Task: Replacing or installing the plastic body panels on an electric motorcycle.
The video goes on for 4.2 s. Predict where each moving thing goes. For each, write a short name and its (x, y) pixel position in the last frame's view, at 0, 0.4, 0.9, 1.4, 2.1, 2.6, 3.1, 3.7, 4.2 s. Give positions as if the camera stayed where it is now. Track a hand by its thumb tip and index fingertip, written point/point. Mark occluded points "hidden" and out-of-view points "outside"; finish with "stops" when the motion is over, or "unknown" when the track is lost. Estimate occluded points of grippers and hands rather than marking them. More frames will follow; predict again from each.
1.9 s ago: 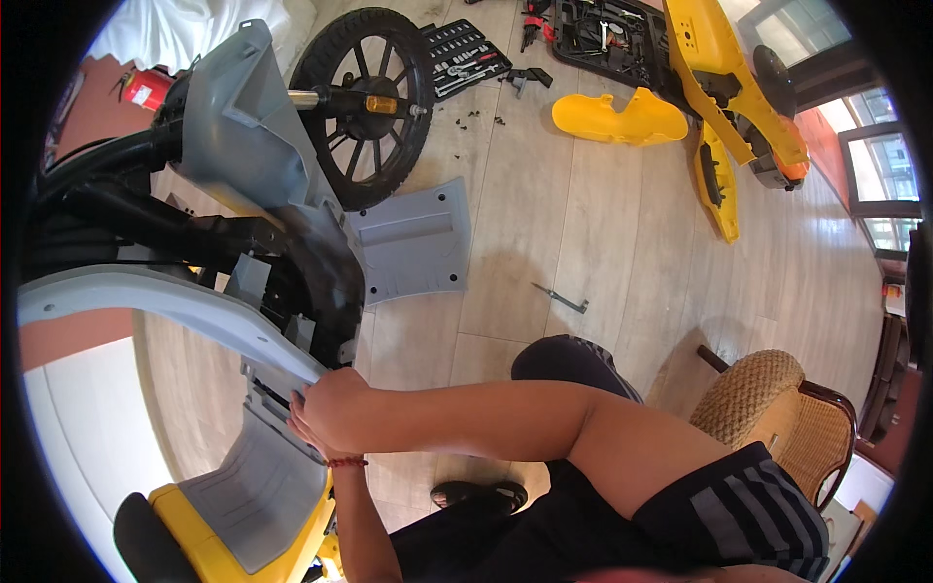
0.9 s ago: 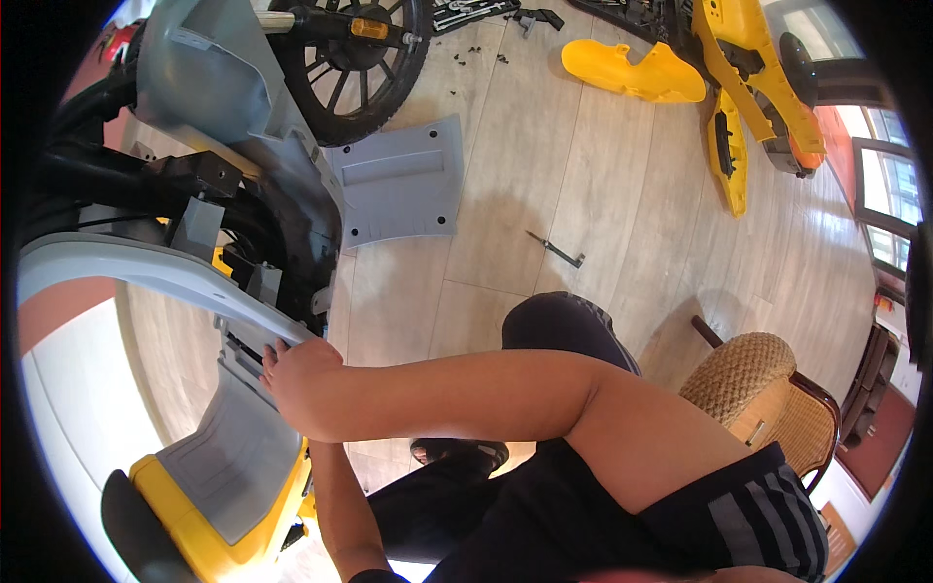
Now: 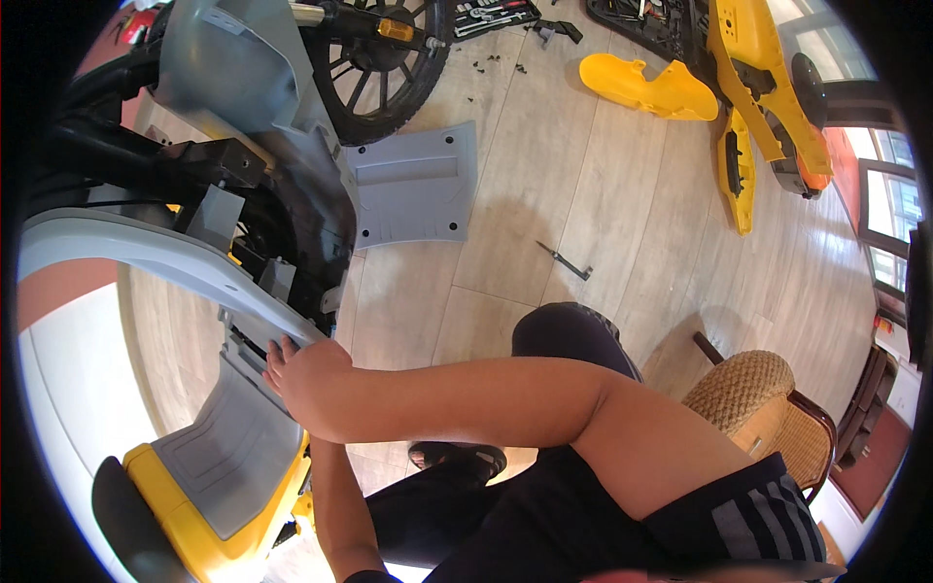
large curved gray leg shield panel: (163, 252) (162, 249) (153, 243) (190, 226) (205, 222) (213, 216) (210, 212) (197, 202) (160, 210)
right hand: (302, 378)/(286, 358) (303, 383)/(289, 365) (307, 391)/(296, 376) (324, 406)/(315, 393) (337, 405)/(333, 395) (336, 398)/(336, 388) (338, 392)/(341, 385) (336, 394)/(339, 386) (220, 265)/(252, 246)

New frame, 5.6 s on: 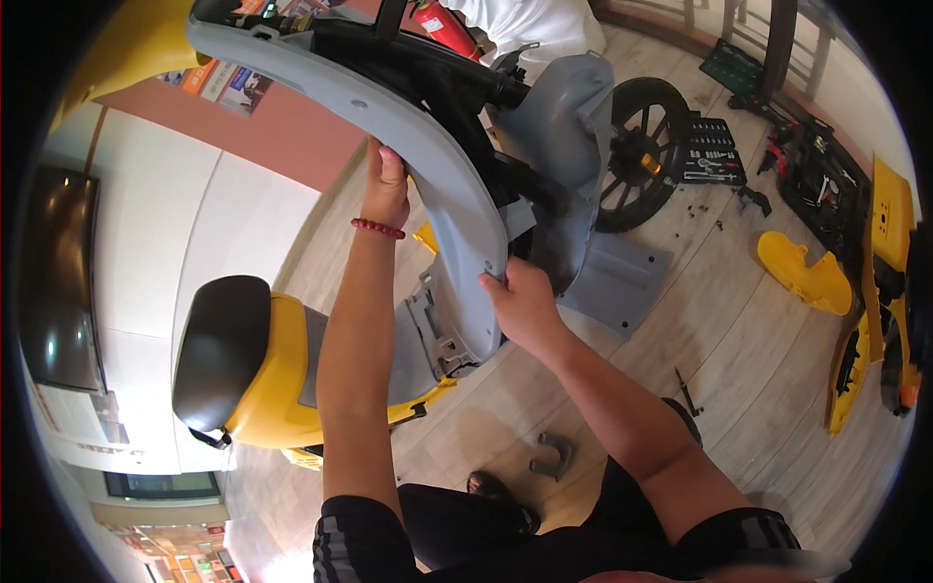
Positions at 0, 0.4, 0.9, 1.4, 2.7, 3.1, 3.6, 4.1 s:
large curved gray leg shield panel: (434, 172) (454, 154) (480, 131) (479, 133) (486, 141) (487, 142) (507, 203) (528, 243)
left hand: (384, 150)/(388, 118) (379, 120)/(399, 105) (395, 100)/(403, 91) (399, 98)/(407, 91) (412, 107)/(397, 100) (415, 106)/(394, 105) (442, 122)/(408, 105) (465, 265)/(462, 240)
right hand: (485, 276)/(500, 285) (507, 251)/(523, 260) (540, 218)/(554, 227) (542, 235)/(570, 211) (548, 230)/(580, 216) (541, 251)/(556, 257) (539, 249)/(564, 256) (551, 242)/(577, 252)

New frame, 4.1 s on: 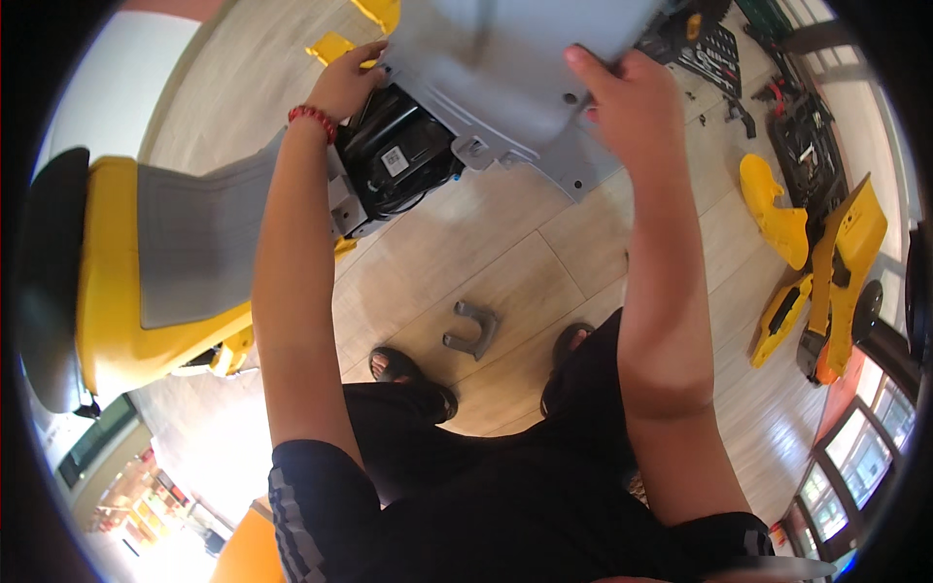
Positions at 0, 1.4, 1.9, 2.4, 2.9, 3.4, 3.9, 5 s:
large curved gray leg shield panel: (503, 51) (554, 25) (551, 29) (559, 30) (562, 28) (555, 12) (562, 8) outside
left hand: (385, 74)/(384, 41) (391, 56)/(390, 39) (398, 47)/(394, 32) (399, 50)/(392, 33) (399, 49)/(391, 32) (402, 57)/(399, 32) (408, 54)/(402, 32) (383, 61)/(379, 37)
right hand: (569, 53)/(592, 81) (573, 43)/(593, 51) (574, 35)/(595, 43) (574, 37)/(600, 46) (580, 36)/(607, 52) (583, 44)/(606, 60) (581, 41)/(600, 61) (548, 68)/(572, 77)

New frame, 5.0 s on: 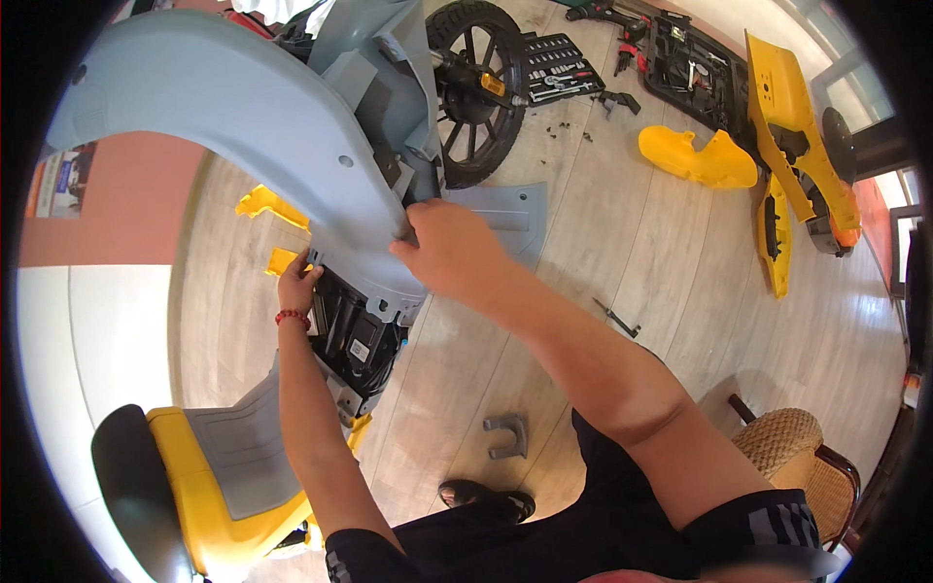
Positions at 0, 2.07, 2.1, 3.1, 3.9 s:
large curved gray leg shield panel: (277, 131) (260, 138) (260, 137) (236, 154) (257, 158)
gray inner wheel-well fender: (382, 80) (386, 118) (386, 118) (398, 158) (388, 162)
right hand: (394, 245)/(418, 234) (435, 86)/(391, 40) (434, 81)/(394, 34) (436, 194)/(446, 151) (399, 263)/(438, 177)

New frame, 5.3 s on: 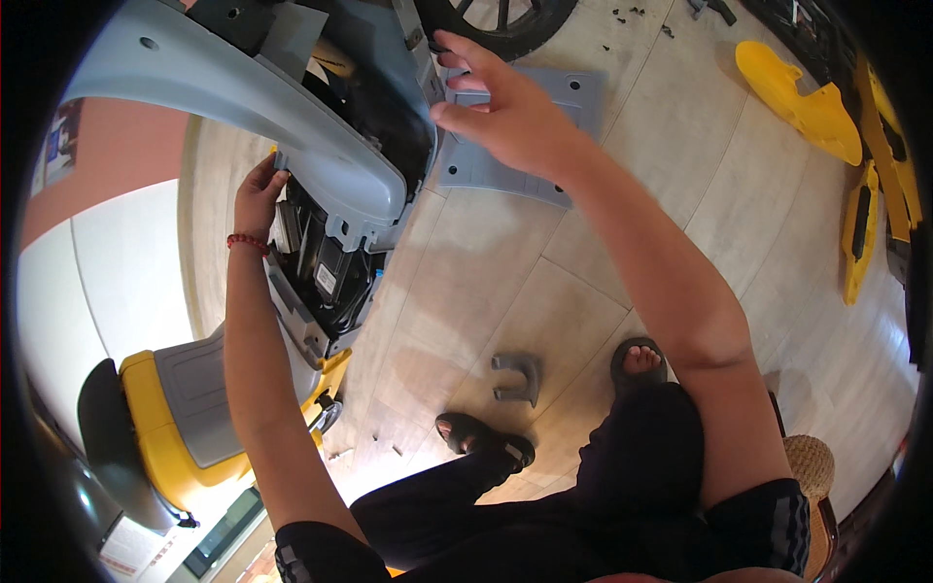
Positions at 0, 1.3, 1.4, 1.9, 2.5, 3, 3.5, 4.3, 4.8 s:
large curved gray leg shield panel: (204, 80) (326, 104) (329, 111) (340, 152) (337, 148) (348, 146) (342, 152) (355, 171) (349, 167)
flat gray floorboard cover: (510, 157) (510, 157) (510, 157) (510, 157) (510, 157) (510, 157) (510, 157) (510, 157) (533, 126)
gray inner wheel-well fender: (382, 58) (394, 37) (400, 35) hidden hidden hidden hidden hidden hidden
left hand: (283, 172)/(276, 155) (292, 165)/(282, 153) (293, 165)/(285, 151) (280, 167)/(270, 155) (308, 200)/(284, 185) (313, 197)/(282, 183) (360, 241)/(338, 211) (361, 242)/(333, 213) (360, 246)/(330, 215)
right hand: (435, 93)/(437, 57) (305, 124)/outside (302, 126)/outside (290, 133)/outside (293, 132)/outside (298, 124)/outside (313, 113)/outside (577, 42)/(572, 35) (607, 93)/(620, 78)

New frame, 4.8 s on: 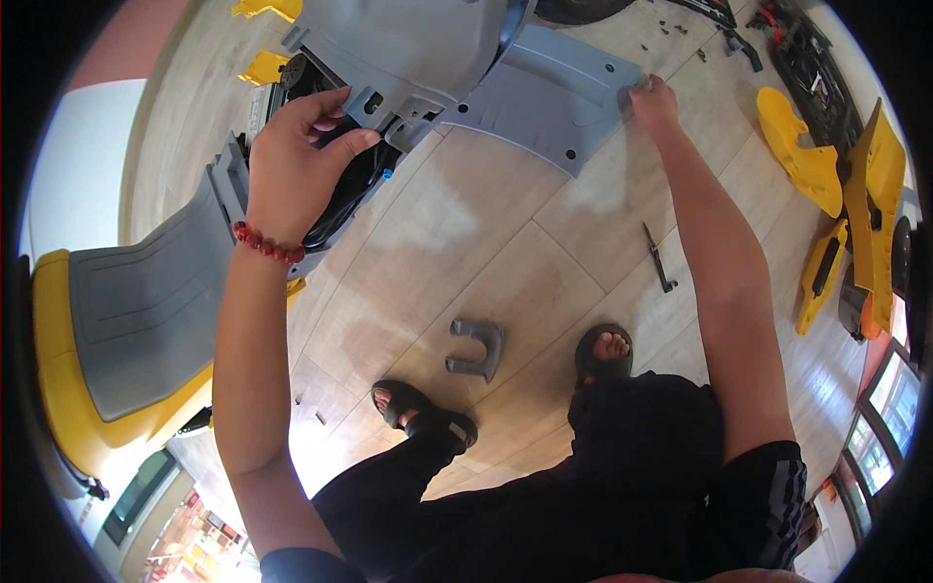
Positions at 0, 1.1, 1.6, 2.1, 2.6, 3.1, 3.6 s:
flat gray floorboard cover: (547, 96) (554, 149) (567, 217) (556, 260) (542, 259) stops
left hand: (373, 138)/(343, 96) (372, 140)/(345, 97) (450, 229)/(445, 180) (549, 183)/(515, 141) (543, 179)/(512, 141) (535, 186)/(528, 152) (531, 194)/(528, 164)
right hand: (630, 88)/(643, 79) (645, 150)/(653, 160) (669, 236)/(675, 244) (650, 275)/(656, 279) (641, 277)/(647, 279) stops

